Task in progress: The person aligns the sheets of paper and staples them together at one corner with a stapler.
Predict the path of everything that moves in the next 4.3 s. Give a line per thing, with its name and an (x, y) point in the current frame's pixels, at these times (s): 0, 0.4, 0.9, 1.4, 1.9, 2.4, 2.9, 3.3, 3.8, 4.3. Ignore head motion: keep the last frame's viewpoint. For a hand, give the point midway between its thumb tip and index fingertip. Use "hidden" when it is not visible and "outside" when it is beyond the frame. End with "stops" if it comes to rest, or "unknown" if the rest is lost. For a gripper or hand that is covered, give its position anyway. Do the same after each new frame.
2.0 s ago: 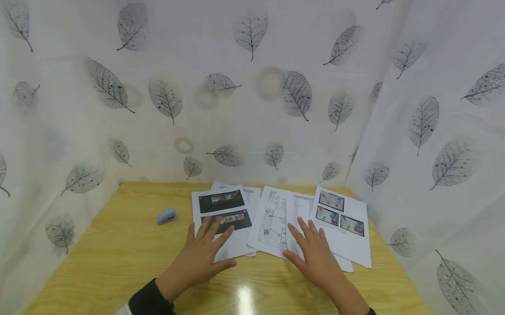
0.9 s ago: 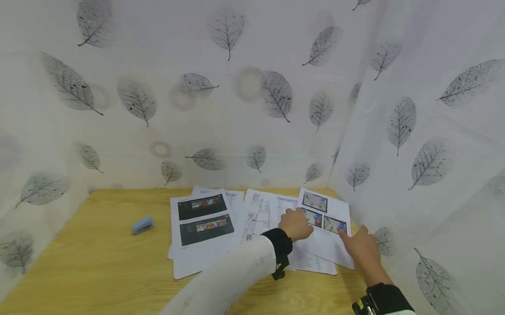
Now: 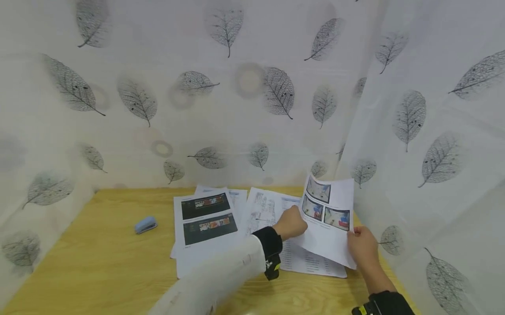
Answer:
sheet with three colour photos: (326, 219) (294, 218) (238, 252) (227, 274) (227, 275) (227, 275) (227, 275) (227, 275) hidden hidden
sheet with printed table: (304, 249) (304, 249) (304, 249) (304, 249) (304, 249) (303, 238) (303, 238) (289, 228) (233, 257) (229, 272)
left hand: (299, 220) (264, 213) (208, 252) (199, 270) (227, 252) (278, 232) (281, 232) (261, 224) (207, 254) (200, 282)
right hand: (353, 232) (323, 229) (272, 256) (262, 277) (275, 254) (327, 235) (330, 238) (319, 229) (270, 250) (262, 274)

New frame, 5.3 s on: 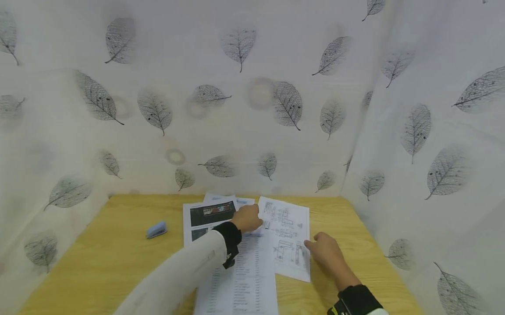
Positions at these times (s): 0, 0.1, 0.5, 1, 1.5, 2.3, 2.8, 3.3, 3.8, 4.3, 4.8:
sheet with technical drawing: (283, 237) (284, 236) (288, 237) (296, 221) (288, 199) (227, 278) (221, 285) (220, 297) (207, 306) stops
sheet with two dark screenshots: (211, 226) (211, 226) (211, 226) (211, 226) (211, 226) (211, 226) (211, 226) (211, 226) (211, 226) (210, 237) (210, 224)
left hand: (259, 219) (260, 219) (260, 215) (268, 202) (254, 176) (207, 250) (207, 259) (213, 284) (189, 240) (189, 229) (187, 213)
right hand: (312, 243) (312, 242) (313, 241) (325, 223) (320, 206) (272, 263) (272, 274) (280, 281) (254, 237) (238, 221) (240, 207)

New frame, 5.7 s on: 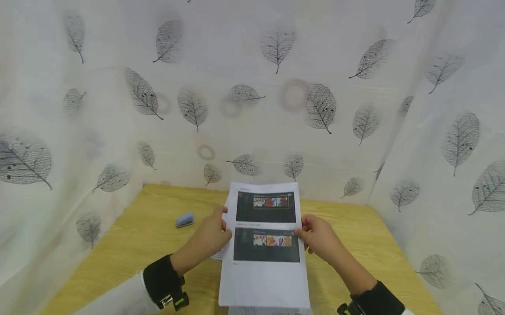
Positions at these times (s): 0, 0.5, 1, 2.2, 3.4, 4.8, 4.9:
sheet with two dark screenshots: (266, 242) (267, 289) (269, 293) (270, 290) (270, 290) hidden hidden
sheet with printed table: (225, 233) (225, 233) (225, 233) (248, 226) (265, 179) (289, 300) (288, 298)
left hand: (228, 220) (230, 268) (241, 272) (218, 222) (229, 188) (234, 298) (232, 291)
right hand: (295, 230) (298, 284) (300, 288) (275, 225) (290, 190) (303, 282) (305, 276)

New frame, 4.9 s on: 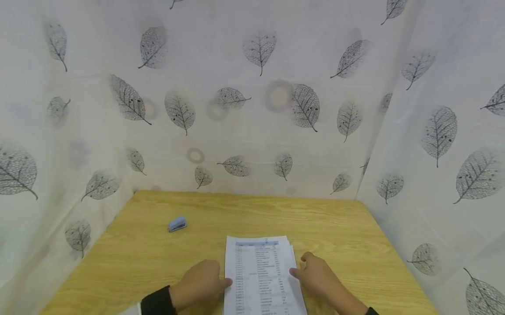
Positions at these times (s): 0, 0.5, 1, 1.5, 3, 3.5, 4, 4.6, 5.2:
sheet with printed table: (261, 282) (262, 278) (256, 272) (265, 220) (264, 250) (262, 271) stops
small blue stapler: (177, 224) (177, 224) (177, 224) (177, 224) (177, 224) (177, 224) (177, 224) (178, 223) (217, 225)
left hand: (225, 290) (232, 271) (226, 254) (229, 210) (235, 236) (227, 257) (217, 236) (174, 223) (215, 226)
right hand: (296, 271) (291, 269) (289, 260) (297, 217) (294, 241) (289, 261) (292, 264) stops

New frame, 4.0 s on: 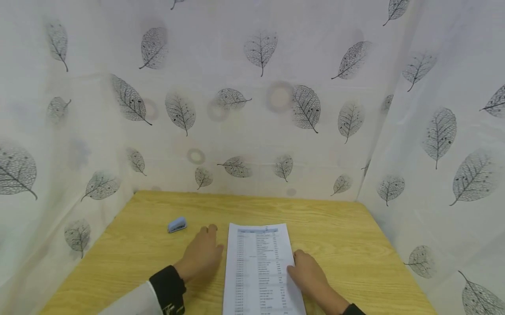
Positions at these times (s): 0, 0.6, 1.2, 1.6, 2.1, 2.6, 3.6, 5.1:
small blue stapler: (177, 225) (178, 223) (217, 226) (222, 225) stops
left hand: (217, 237) (174, 224) (215, 227) (219, 226) (219, 228) (220, 228) (224, 228) (226, 229)
right hand: (293, 265) (293, 265) (293, 265) (286, 255) (235, 224) (233, 230) (233, 228) (231, 224)

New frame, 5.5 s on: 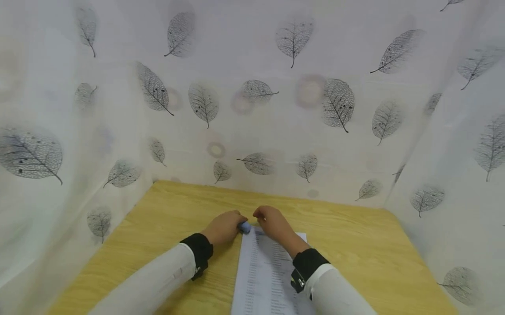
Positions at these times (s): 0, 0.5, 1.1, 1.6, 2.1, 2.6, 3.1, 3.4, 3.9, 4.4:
small blue stapler: (244, 227) hidden hidden hidden hidden hidden hidden hidden (210, 235) (210, 235)
left hand: (243, 225) (263, 208) (269, 223) (269, 223) (270, 222) (263, 215) unknown
right hand: (256, 219) (281, 230) (291, 256) (290, 257) (291, 257) (290, 258) (291, 258) (291, 258) (302, 251) (307, 262)

